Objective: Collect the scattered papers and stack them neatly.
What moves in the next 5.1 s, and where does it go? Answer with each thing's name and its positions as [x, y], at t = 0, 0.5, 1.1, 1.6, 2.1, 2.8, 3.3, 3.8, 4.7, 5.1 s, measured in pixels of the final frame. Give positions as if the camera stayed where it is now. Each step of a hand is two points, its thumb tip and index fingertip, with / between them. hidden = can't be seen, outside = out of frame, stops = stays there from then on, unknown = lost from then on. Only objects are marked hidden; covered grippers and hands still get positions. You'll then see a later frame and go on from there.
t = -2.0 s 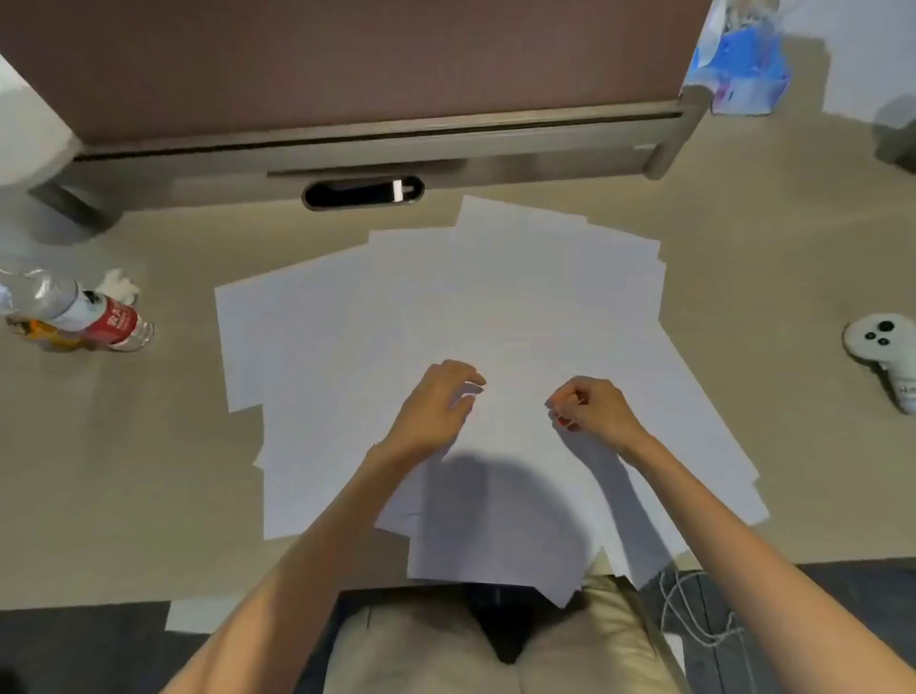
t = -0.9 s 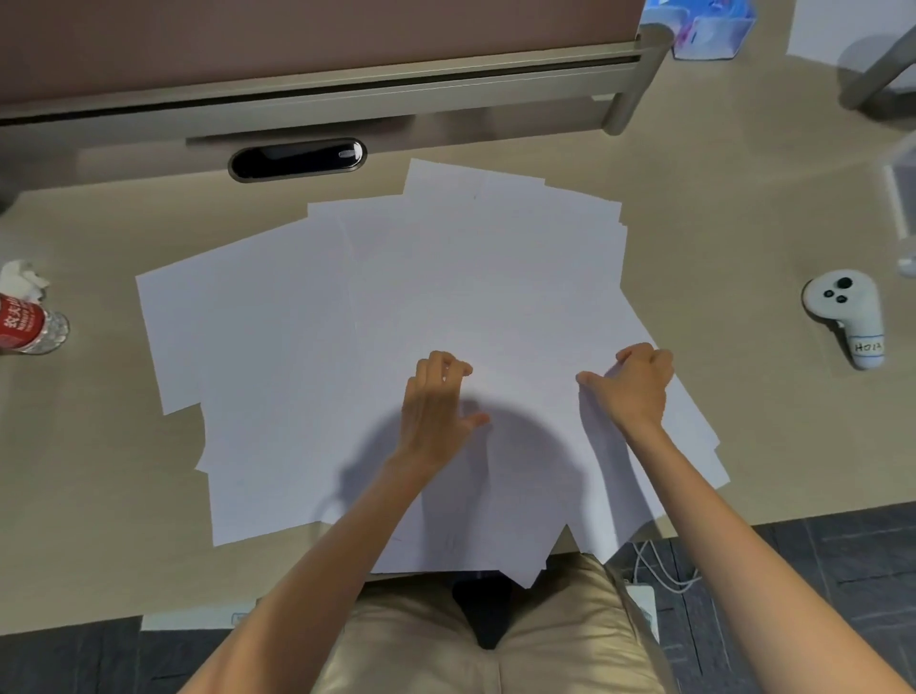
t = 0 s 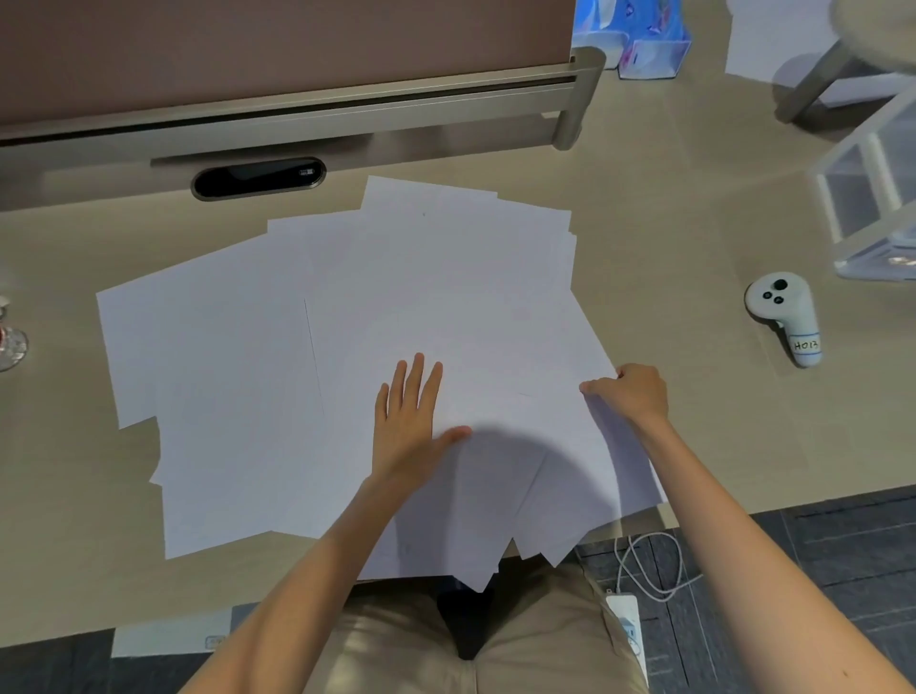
stack of white paper sheets: [515, 372] [516, 371] [507, 361] [506, 328] [511, 283] [491, 341] [453, 330] [453, 323] [400, 365] [388, 374]
left hand: [468, 421]/[435, 363] [369, 375]/[332, 362] [389, 381]/[372, 350] [442, 397]/[428, 345] [409, 366]/[397, 346] [367, 347]/[352, 315] [379, 367]/[357, 330] [249, 377]/[216, 385] [238, 398]/[169, 411] [236, 403]/[211, 394]
right hand: [582, 386]/[613, 387] [607, 376]/[621, 388] [591, 379]/[593, 370] [537, 334]/[561, 338] [537, 320]/[551, 335] [527, 383]/[548, 386] [434, 358]/[447, 356] [468, 360]/[481, 352] [484, 336]/[504, 336] [468, 328]/[488, 337]

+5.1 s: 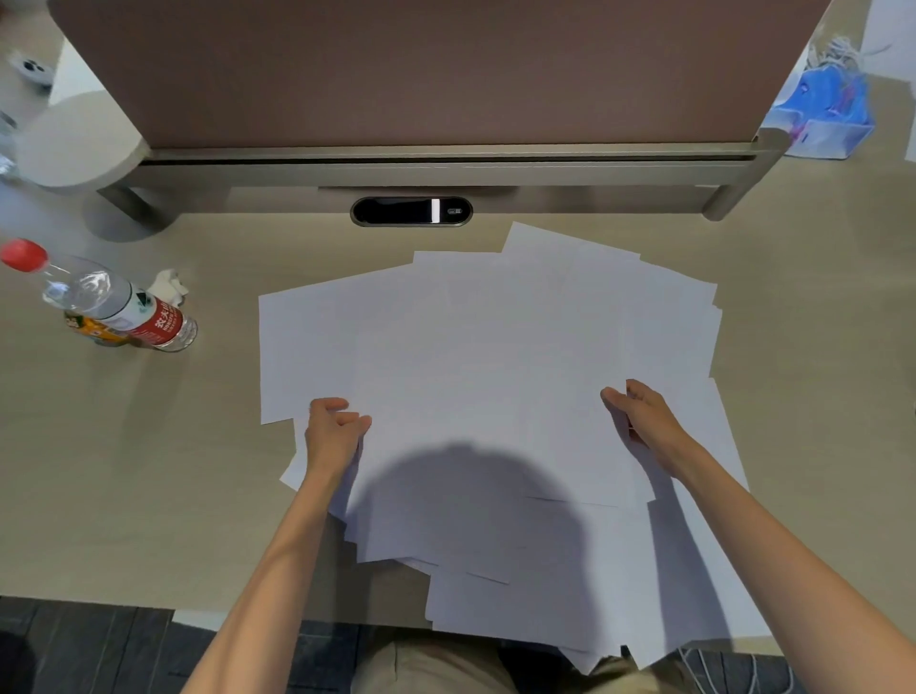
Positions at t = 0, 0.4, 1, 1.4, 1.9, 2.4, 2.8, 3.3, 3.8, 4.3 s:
stack of white paper sheets: [515, 422] [524, 432] [544, 392] [530, 404] [536, 400] [531, 411] [579, 466] [649, 518] [676, 506] [637, 485]
left hand: [367, 421]/[345, 408] [448, 407]/[438, 419] [461, 389]/[430, 371] [483, 370]/[495, 373] [485, 392]/[487, 398] [489, 414]/[487, 404] [517, 436]/[517, 440] [590, 508]/[562, 504] [638, 497]/[613, 508] [544, 480]/[521, 445]
right hand: [603, 390]/[625, 405] [572, 394]/[593, 384] [605, 380]/[612, 358] [583, 384]/[575, 364] [581, 360]/[586, 350] [583, 415]/[608, 415] [652, 466]/[685, 459] [703, 456]/[734, 464] [715, 455]/[711, 431] [734, 446]/[744, 462]

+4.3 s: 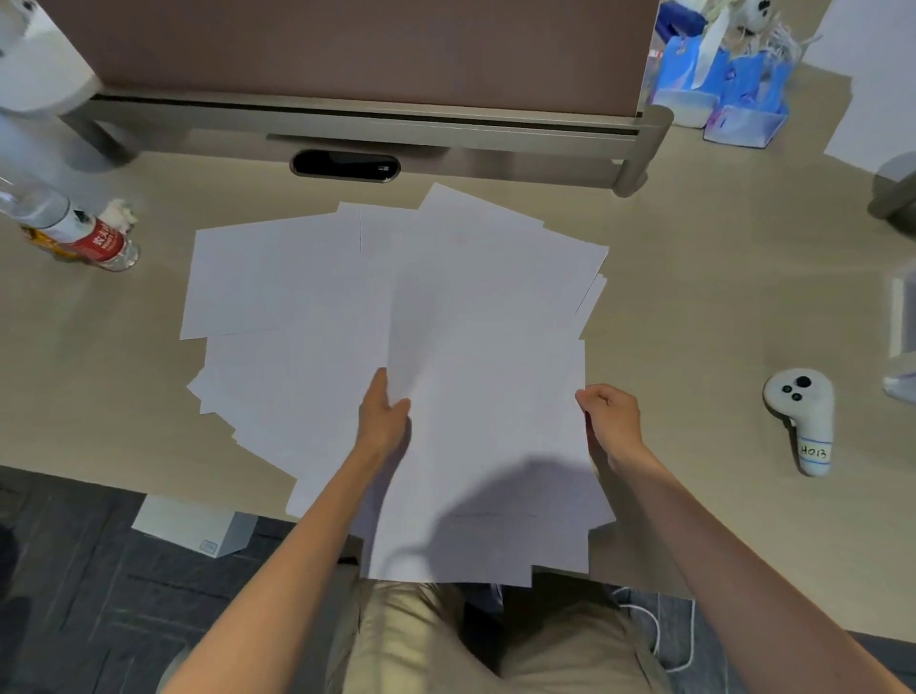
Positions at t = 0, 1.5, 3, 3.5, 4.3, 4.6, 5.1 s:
stack of white paper sheets: [487, 422] [498, 251] [476, 381] [469, 375] [471, 372] [473, 373] [489, 389]
white paper sheet: hidden hidden [374, 336] [377, 331] [327, 307] [296, 258] [372, 287]
left hand: [402, 407]/[393, 377] [408, 243]/[392, 199] [428, 348]/[419, 331] [398, 320]/[365, 265] [265, 256]/[264, 246] [210, 174]/[228, 166] [339, 135]/[338, 145]
right hand: [581, 398]/[583, 411] [711, 104]/[684, 124] [514, 340]/[531, 340] [533, 364]/[534, 341] [545, 375]/[540, 356] [537, 360]/[537, 349] [535, 343]/[549, 346]

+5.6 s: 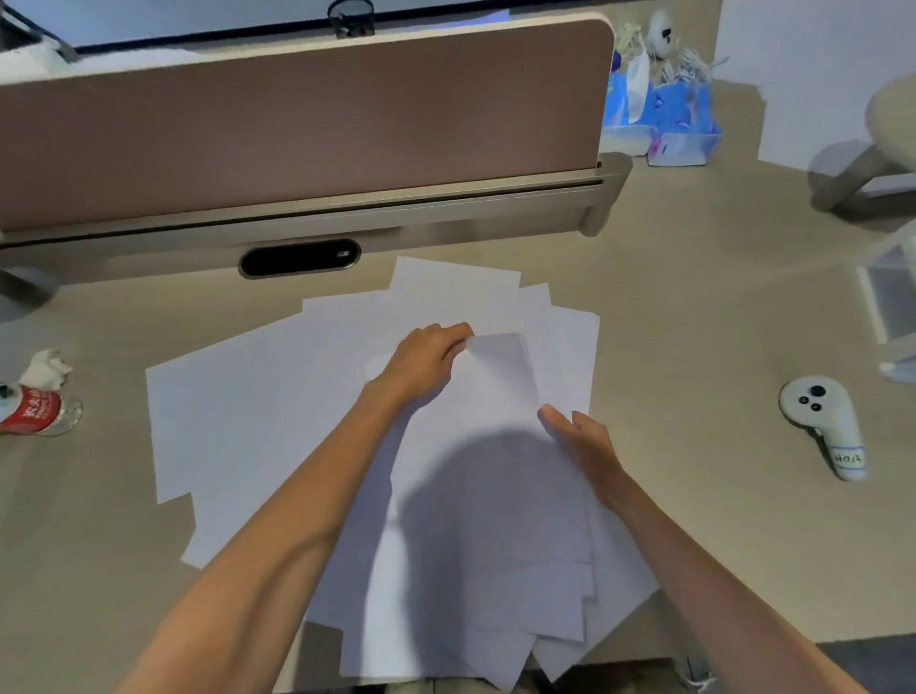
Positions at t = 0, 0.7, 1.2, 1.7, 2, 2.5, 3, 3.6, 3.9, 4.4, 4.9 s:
stack of white paper sheets: [494, 486] [493, 455] [463, 467] [420, 478] [427, 477] [404, 468] [382, 467] [371, 464] [372, 462] [377, 460] [360, 464]
white paper sheet: [240, 401] [240, 401] [240, 401] [240, 401] [240, 401] [240, 401] [191, 431] [173, 437] [179, 436] [160, 433] outside
left hand: [457, 336]/[464, 351] [418, 435]/[375, 402] [429, 447]/[418, 435] [282, 457]/[250, 447] [287, 470]/[254, 456] [271, 453]/[262, 427] [250, 392]/[220, 353] [229, 373]/[213, 366] [235, 399]/[215, 388] [213, 380]/[214, 383] [28, 305]/[59, 284]
right hand: [543, 406]/[575, 429] [541, 421]/[536, 404] [494, 435]/[490, 408] [474, 454]/[477, 445] [480, 463]/[486, 457] [457, 461]/[462, 451] [433, 457]/[436, 443] [422, 453]/[427, 442] [423, 453]/[428, 441] [424, 451]/[429, 438] [423, 447]/[419, 450]

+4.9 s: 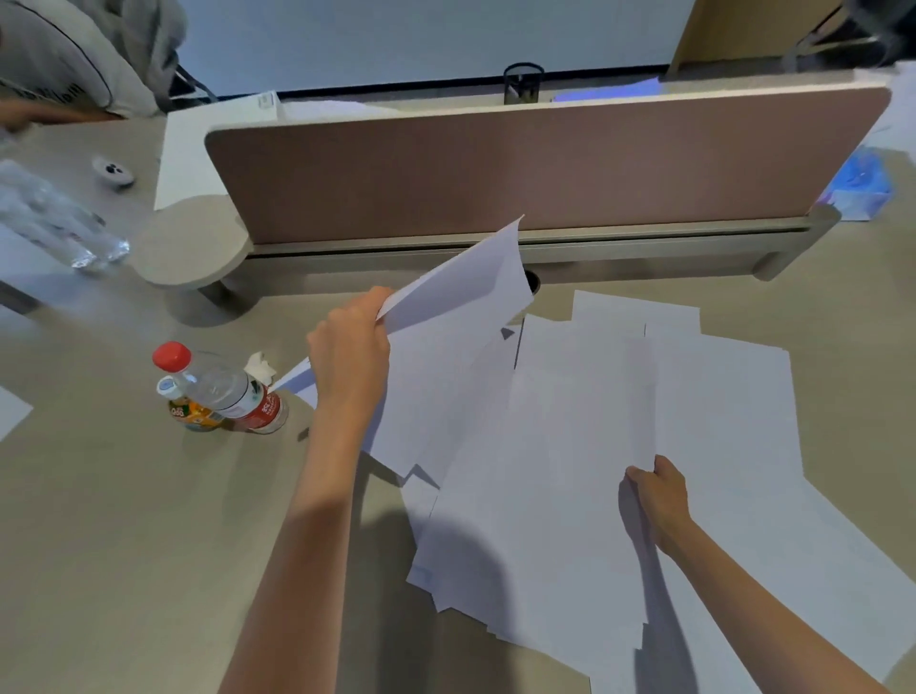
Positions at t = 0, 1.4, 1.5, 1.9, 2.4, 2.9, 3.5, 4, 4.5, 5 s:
stack of white paper sheets: [565, 486] [604, 440] [600, 454] [543, 466] [560, 476] [567, 478] [605, 483] [560, 493] [549, 493] [473, 437]
white paper sheet: [441, 351] [483, 424] [481, 435] hidden hidden hidden hidden hidden hidden hidden
left hand: [372, 307]/[386, 291] [432, 407]/[439, 402] [430, 418]/[434, 414] [467, 442]/[463, 438] [481, 466]/[454, 445] [504, 471]/[491, 441] [481, 453]/[448, 449] [497, 463]/[471, 457] [503, 466]/[496, 460] [415, 422]/[416, 406]
right hand: [635, 474]/[636, 477] [676, 451]/[684, 453] [681, 479]/[697, 495] [643, 536]/[643, 549] [642, 497]/[673, 518] [608, 480]/[615, 482] [666, 487]/[672, 472] [623, 499]/[624, 478] [634, 483]/[636, 473] [638, 495]/[646, 458]

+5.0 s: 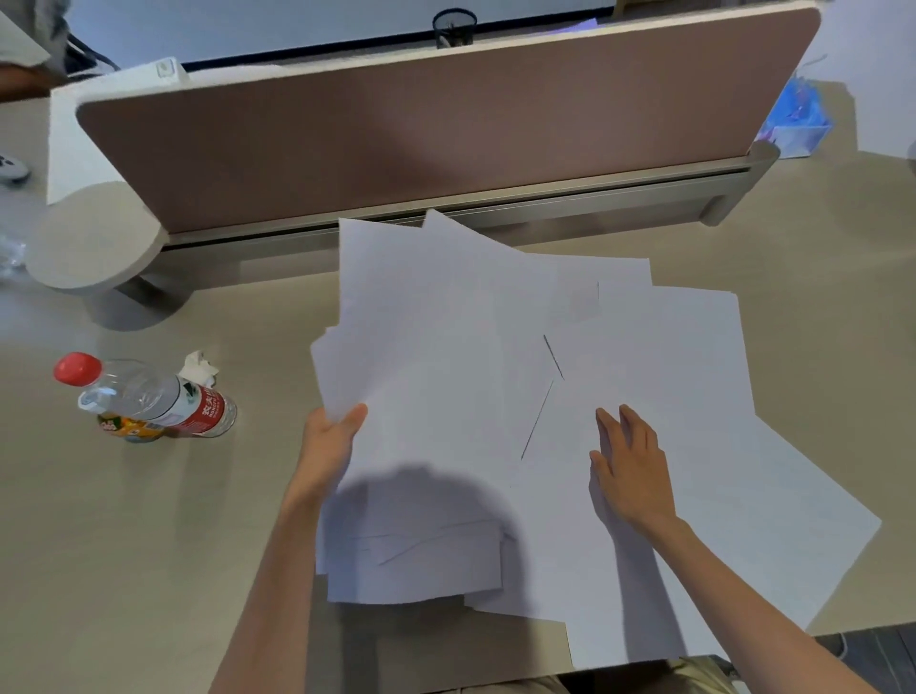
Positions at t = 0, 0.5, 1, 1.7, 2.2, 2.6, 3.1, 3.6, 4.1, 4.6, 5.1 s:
stack of white paper sheets: [429, 415] [436, 398] [520, 427] [517, 440] [516, 437] [522, 448] [520, 445] [516, 434] [472, 435] [487, 465] [508, 462]
left hand: [367, 407]/[367, 389] [361, 401]/[355, 382] [456, 404]/[444, 398] [488, 397]/[486, 407] [471, 380]/[485, 387] [451, 420]/[461, 435] [451, 378]/[421, 355] [479, 390]/[483, 391] [433, 411]/[432, 397] [447, 441]/[440, 430] [455, 437]/[450, 420]
right hand: [600, 452]/[607, 415] [585, 346]/[547, 364] [596, 386]/[596, 392] [595, 377]/[605, 385] [585, 392]/[594, 388] [581, 448]/[592, 425] [582, 407]/[597, 381] [573, 408]/[588, 378] [632, 423]/[668, 412] [661, 459]/[703, 448] [703, 460]/[733, 451]

